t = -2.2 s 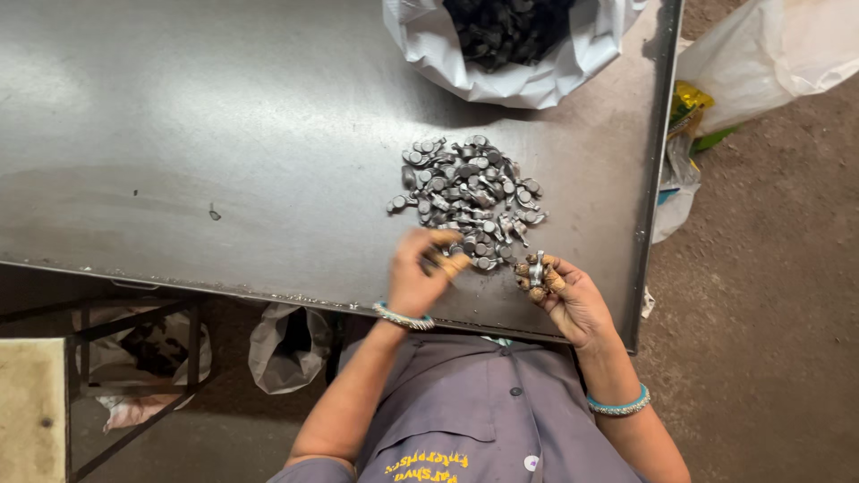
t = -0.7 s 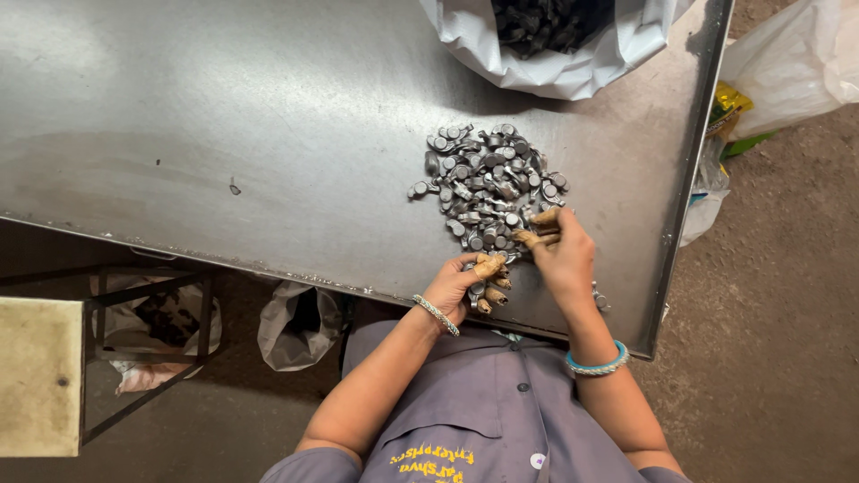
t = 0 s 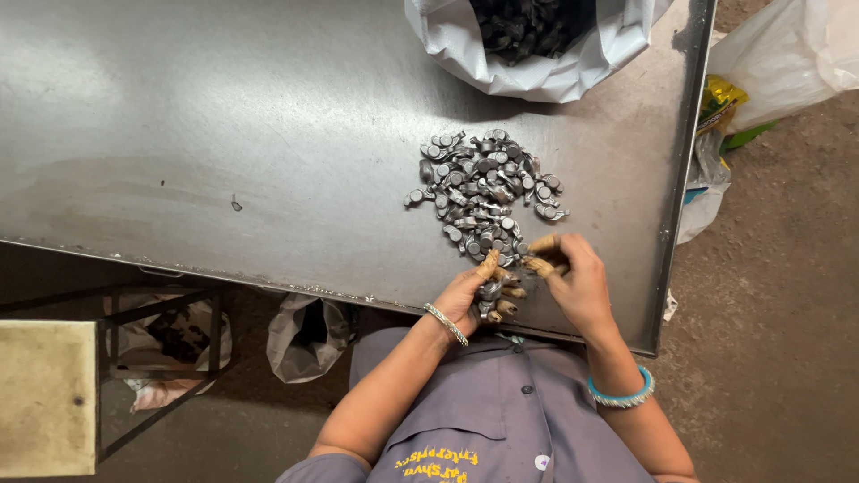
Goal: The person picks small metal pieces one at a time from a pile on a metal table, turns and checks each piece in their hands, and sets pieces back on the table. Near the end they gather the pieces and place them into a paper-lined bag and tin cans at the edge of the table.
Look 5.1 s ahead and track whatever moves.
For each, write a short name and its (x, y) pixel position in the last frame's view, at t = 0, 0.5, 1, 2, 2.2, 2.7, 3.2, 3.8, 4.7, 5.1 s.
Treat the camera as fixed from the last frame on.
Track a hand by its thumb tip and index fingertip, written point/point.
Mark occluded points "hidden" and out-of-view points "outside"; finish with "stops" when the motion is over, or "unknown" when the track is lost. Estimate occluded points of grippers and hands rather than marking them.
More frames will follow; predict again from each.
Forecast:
handful of small metal pieces: (489, 294) (475, 283) (486, 287) (468, 281) (470, 282) (491, 298) (530, 102) hidden hidden hidden
small metal piece: hidden (545, 252) (516, 272) hidden hidden hidden hidden hidden hidden hidden
small metal piece: hidden hidden hidden (538, 268) (558, 268) (512, 287) hidden hidden hidden hidden
left hand: (488, 257)/(508, 276) (479, 256)/(498, 260) (485, 255)/(506, 262) (468, 255)/(484, 249) (469, 256)/(485, 250) (498, 280)/(509, 269) (511, 49)/(540, 55) (498, 264)/(500, 243) (463, 243)/(474, 249) (466, 256)/(448, 228)
right hand: (537, 262)/(539, 248) (558, 262)/(554, 245) (537, 270)/(521, 258) (544, 278)/(551, 259) (572, 269)/(564, 258) (525, 288)/(516, 279) (510, 291)/(518, 264) (527, 274)/(532, 263) (491, 268)/(490, 249) (505, 268)/(501, 247)

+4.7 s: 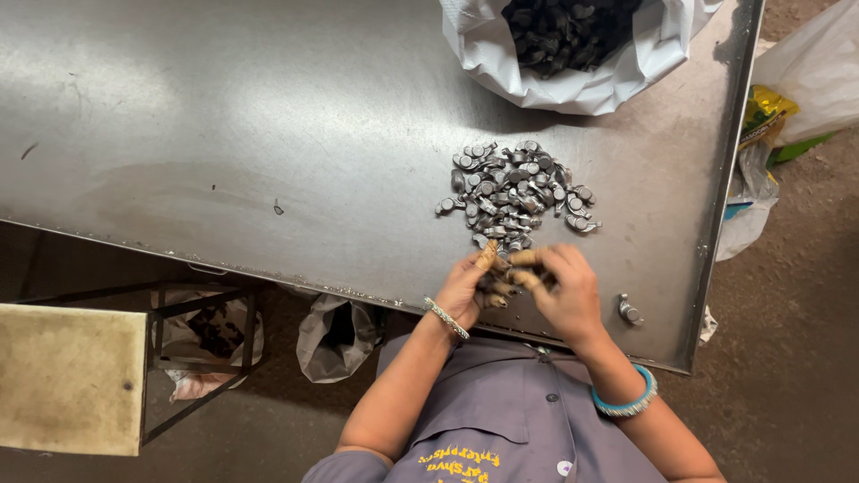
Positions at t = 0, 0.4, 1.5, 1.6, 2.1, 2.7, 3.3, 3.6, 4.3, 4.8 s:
handful of small metal pieces: hidden hidden hidden hidden (533, 294) (497, 286) (513, 292) (480, 277) (516, 299) (486, 283)
small metal piece: hidden hidden hidden hidden (574, 275) (608, 269) hidden hidden hidden hidden
left hand: (491, 252)/(502, 259) (494, 265)/(478, 237) (525, 279)/(505, 251) (532, 282)/(513, 254) (524, 252)/(552, 280) (489, 244)/(513, 270) (516, 256)/(535, 267) (505, 260)/(512, 253) (517, 255)/(543, 276) (488, 242)/(504, 262)
right hand: (519, 277)/(519, 259) (533, 279)/(530, 257) (572, 268)/(587, 249) (599, 270)/(603, 252) (594, 282)/(590, 255) (613, 277)/(610, 266) (562, 275)/(564, 254) (553, 276)/(561, 257) (562, 275)/(558, 260) (567, 247)/(567, 234)

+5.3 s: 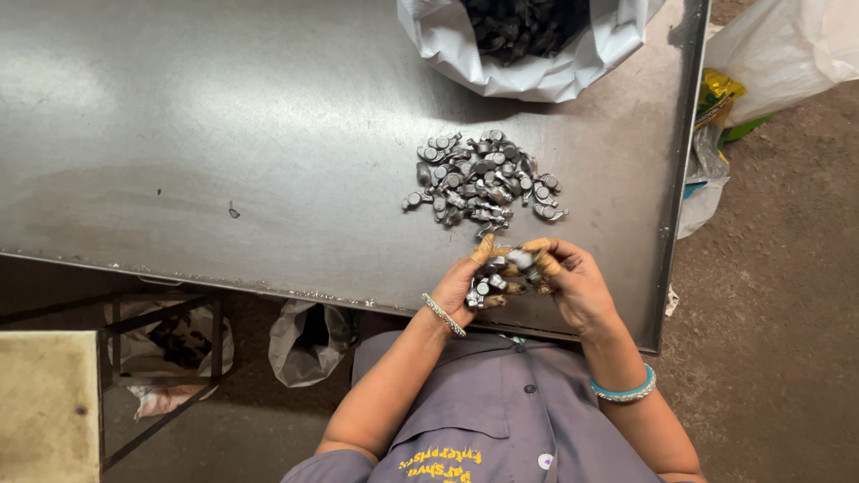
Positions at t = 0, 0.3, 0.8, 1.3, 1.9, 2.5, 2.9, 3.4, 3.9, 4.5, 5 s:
handful of small metal pieces: (485, 283) (453, 281) (456, 283) (465, 287) (530, 60) hidden hidden hidden hidden hidden hidden
small metal piece: hidden (507, 253) (521, 253) (527, 258) (562, 250) (516, 250) hidden hidden hidden hidden hidden
left hand: (483, 241)/(510, 253) (454, 242)/(471, 245) (459, 246)/(477, 249) (469, 252)/(485, 259) outside/(546, 3) (519, 239)/(515, 231) (384, 28)/(374, 42) outside (418, 219)/(419, 161) (494, 255)/(469, 217) (469, 233)/(479, 244)
right hand: (541, 257)/(531, 249) (506, 266)/(509, 241) (540, 256)/(531, 239) (545, 258)/(532, 246) (585, 255)/(573, 244) (537, 250)/(527, 243) (531, 236)/(542, 207) (543, 231)/(555, 218) (551, 254)/(561, 235) (562, 260)/(548, 245) (526, 228)/(524, 214)

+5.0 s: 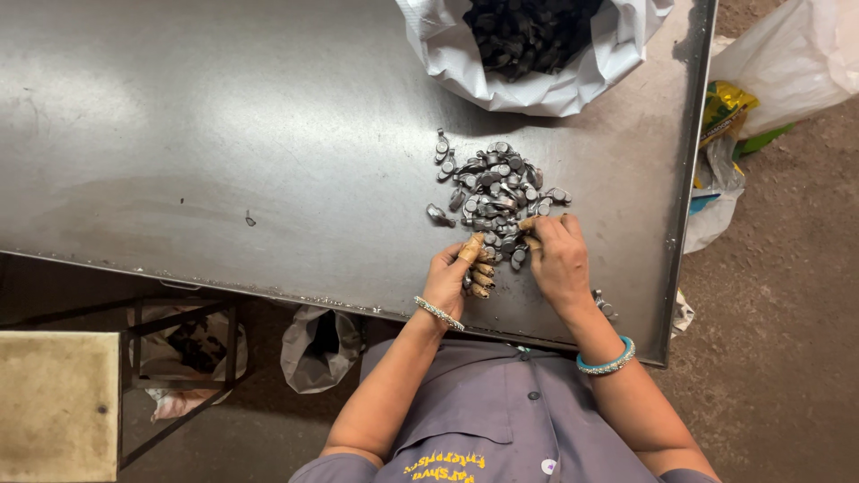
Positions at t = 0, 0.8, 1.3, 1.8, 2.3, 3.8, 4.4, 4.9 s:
handful of small metal pieces: hidden hidden hidden hidden hidden (493, 299) (456, 260) (477, 273)
small metal piece: hidden (550, 252) (547, 266) (439, 273) (279, 359) hidden hidden hidden
small metal piece: hidden hidden hidden hidden hidden hidden (531, 265) (552, 273)
left hand: (475, 242)/(485, 254) (501, 263)/(500, 254) (525, 277)/(522, 259) (430, 270)/(430, 270) (267, 345)/(265, 357) (495, 265)/(513, 273) (477, 253)/(472, 235) (502, 267)/(503, 262)
right hand: (531, 238)/(529, 224) (565, 261)/(571, 247) (570, 273)/(571, 259) (541, 249)/(546, 218) (561, 241)/(559, 230) (551, 276)/(536, 269) (534, 272)/(537, 251) (566, 280)/(558, 263)

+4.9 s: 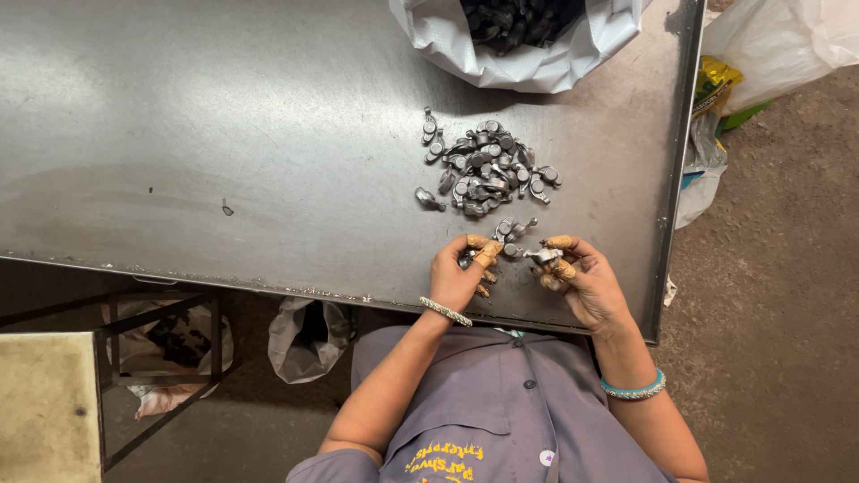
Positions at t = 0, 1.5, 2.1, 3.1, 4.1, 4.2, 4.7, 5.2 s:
handful of small metal pieces: (468, 258) (464, 274) (485, 282) (482, 275) (463, 265) (467, 265) outside hidden
small metal piece: hidden hidden hidden hidden (540, 237) (538, 238) (567, 234) (550, 239)
left hand: (494, 250)/(494, 245) (466, 243)/(479, 247) (475, 242)/(501, 257) (462, 237)/(495, 250) (457, 234)/(478, 240) (461, 235)/(481, 239) outside (534, 253)/(533, 205)
right hand: (559, 261)/(550, 245) (572, 253)/(560, 238) (525, 260)/(518, 240) (520, 258)/(513, 240) (551, 243)/(533, 233) (549, 246)/(532, 234) (573, 249)/(571, 224) (557, 246)/(558, 223)

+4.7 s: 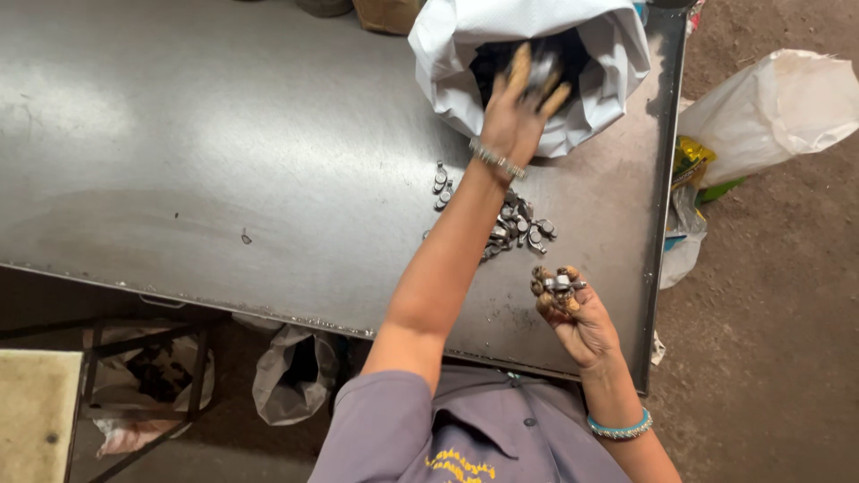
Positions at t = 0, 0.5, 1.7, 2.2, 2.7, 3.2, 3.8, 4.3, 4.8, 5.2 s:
handful of small metal pieces: hidden hidden hidden hidden hidden hidden (451, 284) (454, 295) (457, 306) (472, 310)
small metal piece: (561, 283) (545, 287) (236, 388) hidden hidden hidden hidden hidden hidden hidden
small metal piece: hidden hidden hidden hidden (516, 281) (550, 294) hidden hidden hidden hidden
small metal piece: hidden hidden hidden hidden hidden hidden hidden hidden (518, 276) (548, 281)
left hand: (526, 58)/(528, 40) (532, 296)/(531, 253) (247, 366)/(236, 376) (269, 307)/(241, 313) (443, 243)/(448, 170) (466, 284)/(466, 210) (443, 256)/(464, 271) (472, 279)/(485, 270) (461, 272)/(476, 289) (477, 281)/(495, 285)
right hand: (567, 297)/(565, 274) (552, 294)/(553, 273) (523, 248)/(500, 230) (511, 264)/(501, 247) (530, 295)/(532, 277) (561, 300)/(550, 288) (505, 258)/(507, 239) (555, 274)/(545, 259) (533, 281)/(531, 266) (560, 283)/(551, 271)

